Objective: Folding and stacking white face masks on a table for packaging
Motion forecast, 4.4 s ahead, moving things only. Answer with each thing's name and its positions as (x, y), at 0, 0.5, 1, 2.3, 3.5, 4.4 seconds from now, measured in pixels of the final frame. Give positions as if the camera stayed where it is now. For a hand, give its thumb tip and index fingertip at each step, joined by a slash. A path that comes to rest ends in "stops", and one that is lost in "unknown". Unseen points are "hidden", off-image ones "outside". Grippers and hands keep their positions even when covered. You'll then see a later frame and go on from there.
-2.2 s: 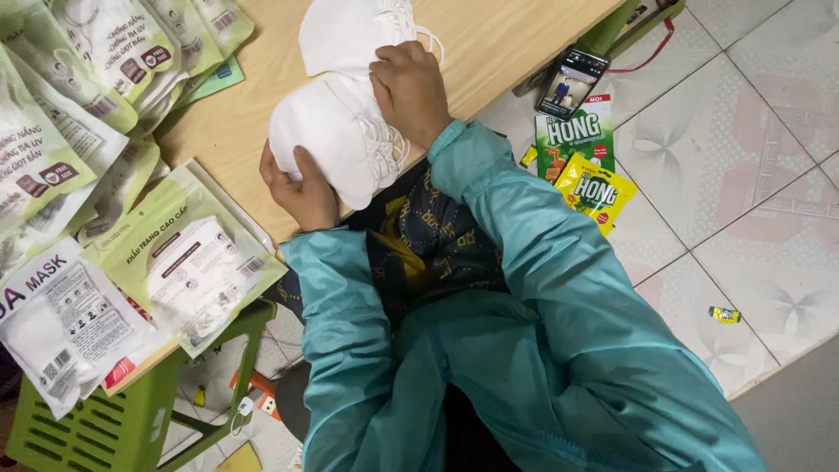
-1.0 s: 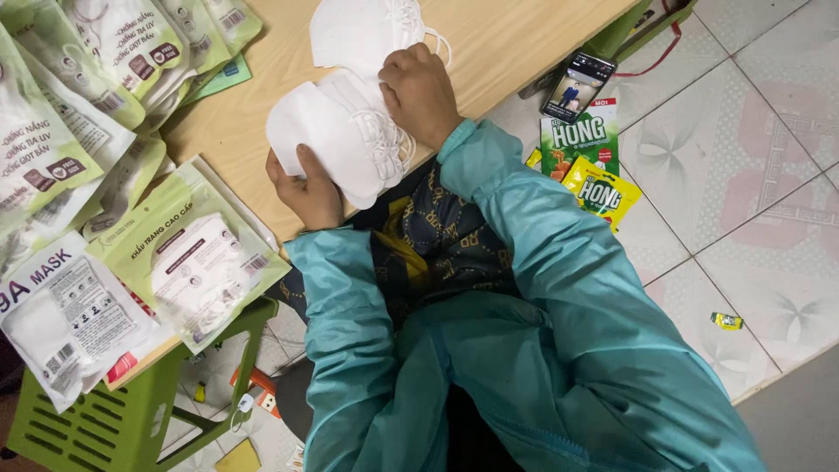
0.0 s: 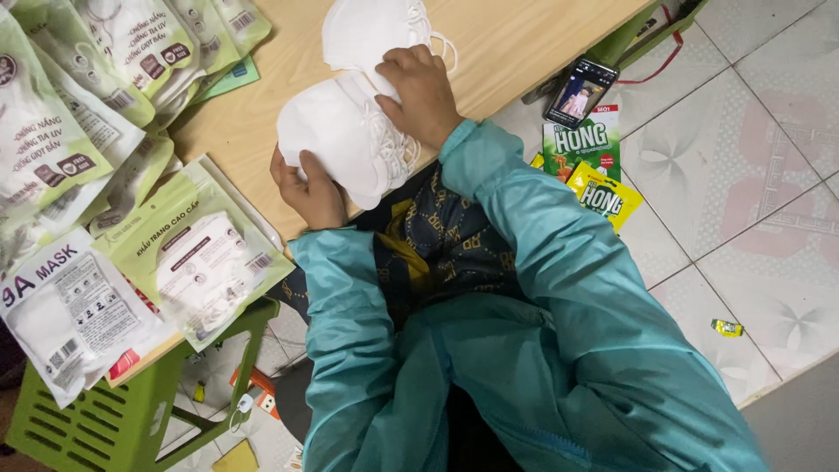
white face mask: (370, 33) (371, 15) (333, 126) hidden hidden hidden
white face mask: hidden hidden hidden (376, 36) (327, 133) hidden
white face mask: hidden hidden hidden hidden (378, 45) (364, 22)
left hand: (302, 155)/(287, 141) (311, 153)/(261, 139) (309, 146)/(316, 148) (309, 149)/(292, 140) (305, 156)/(308, 151) (306, 157)/(279, 147)
right hand: (380, 100)/(378, 69) (404, 60)/(394, 43) (368, 163)/(354, 156) (389, 101)/(380, 75) (364, 159)/(352, 155) (399, 53)/(397, 46)

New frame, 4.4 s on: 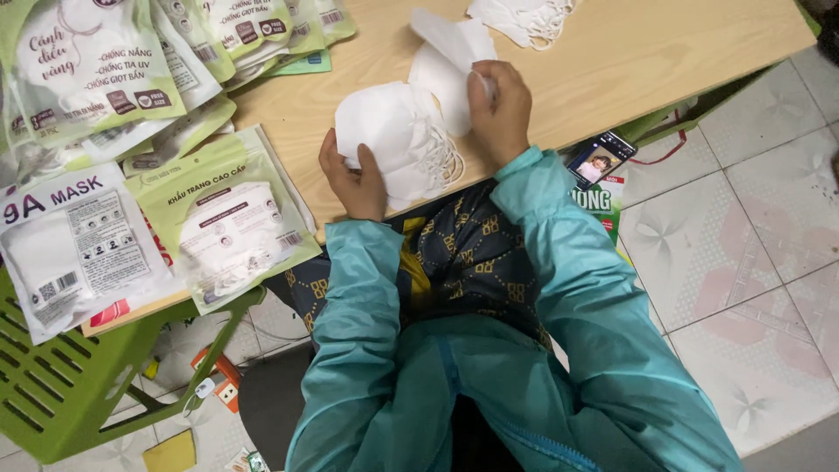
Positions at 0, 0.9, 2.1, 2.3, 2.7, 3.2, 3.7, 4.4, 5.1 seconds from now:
white face mask: (455, 43) (380, 123) hidden hidden hidden hidden hidden hidden hidden
white face mask: hidden hidden (455, 61) (454, 59) (415, 76) (381, 116) hidden hidden hidden
white face mask: hidden hidden hidden hidden hidden (460, 59) (460, 60) (376, 107) (372, 117)
left hand: (359, 146)/(336, 132) (361, 143)/(356, 132) (358, 144)/(365, 157) (359, 143)/(364, 163) (366, 144)/(328, 128) (364, 143)/(368, 150) (364, 144)/(366, 152) (360, 142)/(364, 154) (365, 144)/(361, 147)
right hand: (476, 77)/(475, 71) (456, 115)/(461, 98) (443, 121)/(449, 100) (453, 117)/(448, 108) (433, 113)/(426, 103) (427, 119)/(421, 116) (459, 109)/(456, 105) (395, 145)/(388, 144) (459, 114)/(453, 102)

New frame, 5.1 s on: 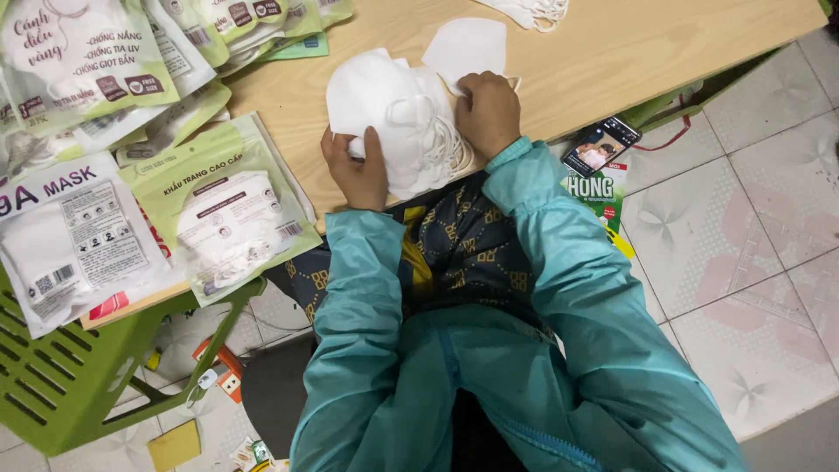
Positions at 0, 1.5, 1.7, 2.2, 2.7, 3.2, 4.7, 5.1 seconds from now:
stack of white face masks: (393, 121) (476, 51) (481, 46) (483, 45) (459, 44) stops
stack of white face masks: hidden (373, 128) (375, 128) (372, 130) (380, 107) (391, 114) (399, 110) (403, 112)
left hand: (368, 131)/(363, 134) (361, 136)/(356, 123) (365, 137)/(355, 123) (362, 137)/(313, 116) (367, 114)/(339, 83) (365, 111)/(360, 100) (361, 103)/(343, 86) (365, 106)/(360, 90)
right hand: (464, 99)/(458, 87) (449, 110)/(477, 46) (465, 93)/(483, 52) (468, 90)/(486, 62) (460, 88)/(476, 70) (441, 24)/(454, 9) (464, 3)/(465, 5) (471, 26)/outside

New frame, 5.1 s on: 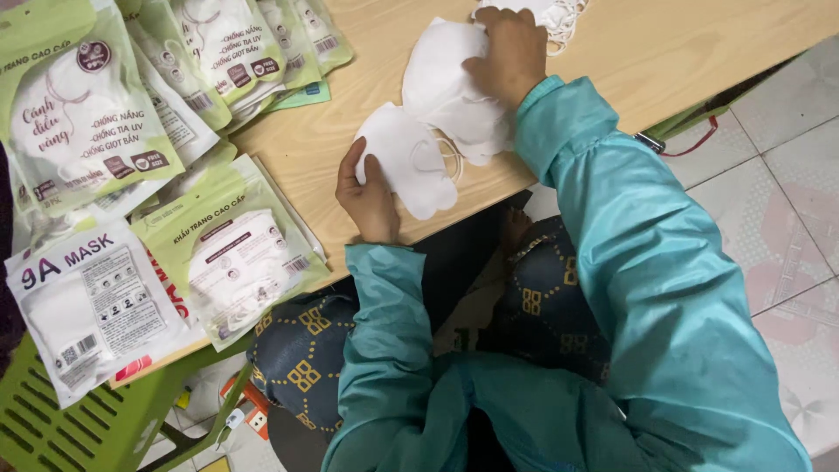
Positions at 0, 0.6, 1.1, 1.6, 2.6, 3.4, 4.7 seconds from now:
stack of white face masks: (406, 160) (396, 153) (402, 157) (402, 157) (402, 157) (407, 154) (369, 136)
white face mask: (446, 68) (389, 143) hidden hidden hidden hidden hidden
white face mask: hidden hidden (445, 84) (437, 44) (397, 147) hidden hidden
white face mask: hidden hidden hidden hidden (448, 86) (407, 138) hidden
left hand: (368, 159)/(361, 143) (360, 156)/(358, 146) (371, 157)/(363, 145) (369, 156)/(369, 146) (369, 158)/(363, 146) (367, 158)/(353, 142) (331, 116)/(337, 99)
right hand: (470, 65)/(475, 21) (409, 102)/(409, 108) (466, 80)/(473, 48) (462, 23)/(460, 11) (477, 72)/(470, 68) (457, 95)/(477, 56) (467, 55)/(471, 49)

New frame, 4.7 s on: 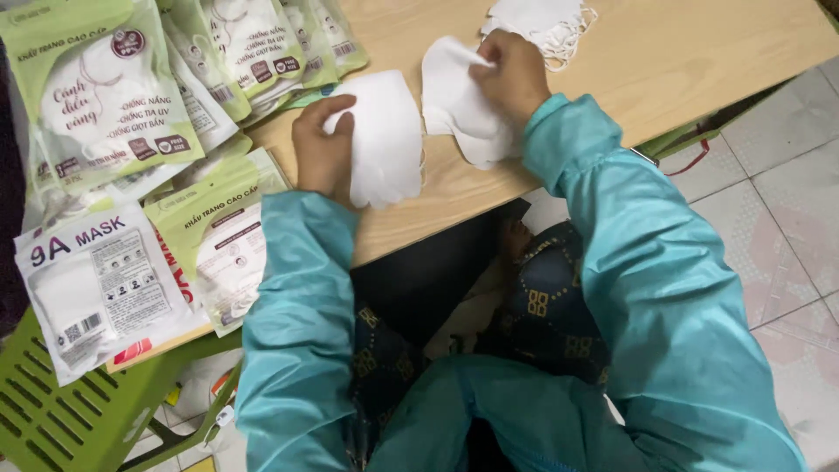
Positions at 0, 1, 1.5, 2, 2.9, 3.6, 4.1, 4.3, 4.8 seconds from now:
white face mask: hidden (465, 97) (465, 97) (468, 84) (373, 131) hidden hidden hidden hidden
white face mask: hidden hidden hidden hidden (466, 94) (447, 66) (380, 129) (373, 131) hidden
left hand: (346, 116)/(353, 101) (348, 131)/(347, 109) (350, 128)/(349, 112) (348, 128)/(347, 112) (340, 126)/(334, 118) (335, 128)/(339, 112) (350, 129)/(342, 114) (344, 127)/(331, 98) (339, 125)/(330, 98)
right hand: (478, 67)/(482, 61) (470, 97)/(486, 47) (470, 94)/(488, 41) (491, 63)/(498, 57) (472, 92)/(492, 31) (472, 32)/(479, 23) (418, 84)/(416, 79) (468, 87)/(488, 42) (485, 72)/(493, 74)

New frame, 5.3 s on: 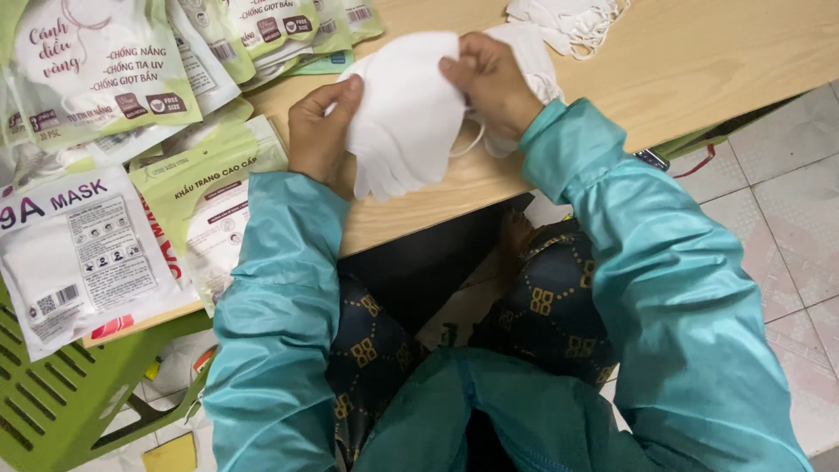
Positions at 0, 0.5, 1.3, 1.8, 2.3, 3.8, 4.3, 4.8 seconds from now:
stack of white face masks: (391, 128) (390, 124) (384, 126) (389, 122) (390, 124) (389, 125) (391, 127) (386, 107)
white face mask: (409, 98) (393, 114) hidden hidden hidden hidden hidden hidden
white face mask: hidden (482, 80) (446, 53) (392, 110) hidden hidden hidden hidden
white face mask: hidden hidden hidden (486, 77) (483, 77) (389, 114) hidden hidden
white face mask: hidden hidden hidden hidden hidden (480, 80) (450, 55) (386, 98)
left hand: (357, 81)/(362, 86) (363, 104)/(350, 71) (353, 80)/(356, 86) (357, 102)/(353, 91) (360, 103)/(351, 75) (357, 97)/(342, 64) (358, 86)/(359, 78) (345, 87)/(343, 71)
right hand: (439, 63)/(443, 62) (489, 75)/(513, 33) (478, 23)/(491, 22) (497, 54)/(517, 27) (508, 68)/(514, 46) (493, 80)/(517, 39) (476, 19)/(480, 12) (438, 94)/(442, 12)

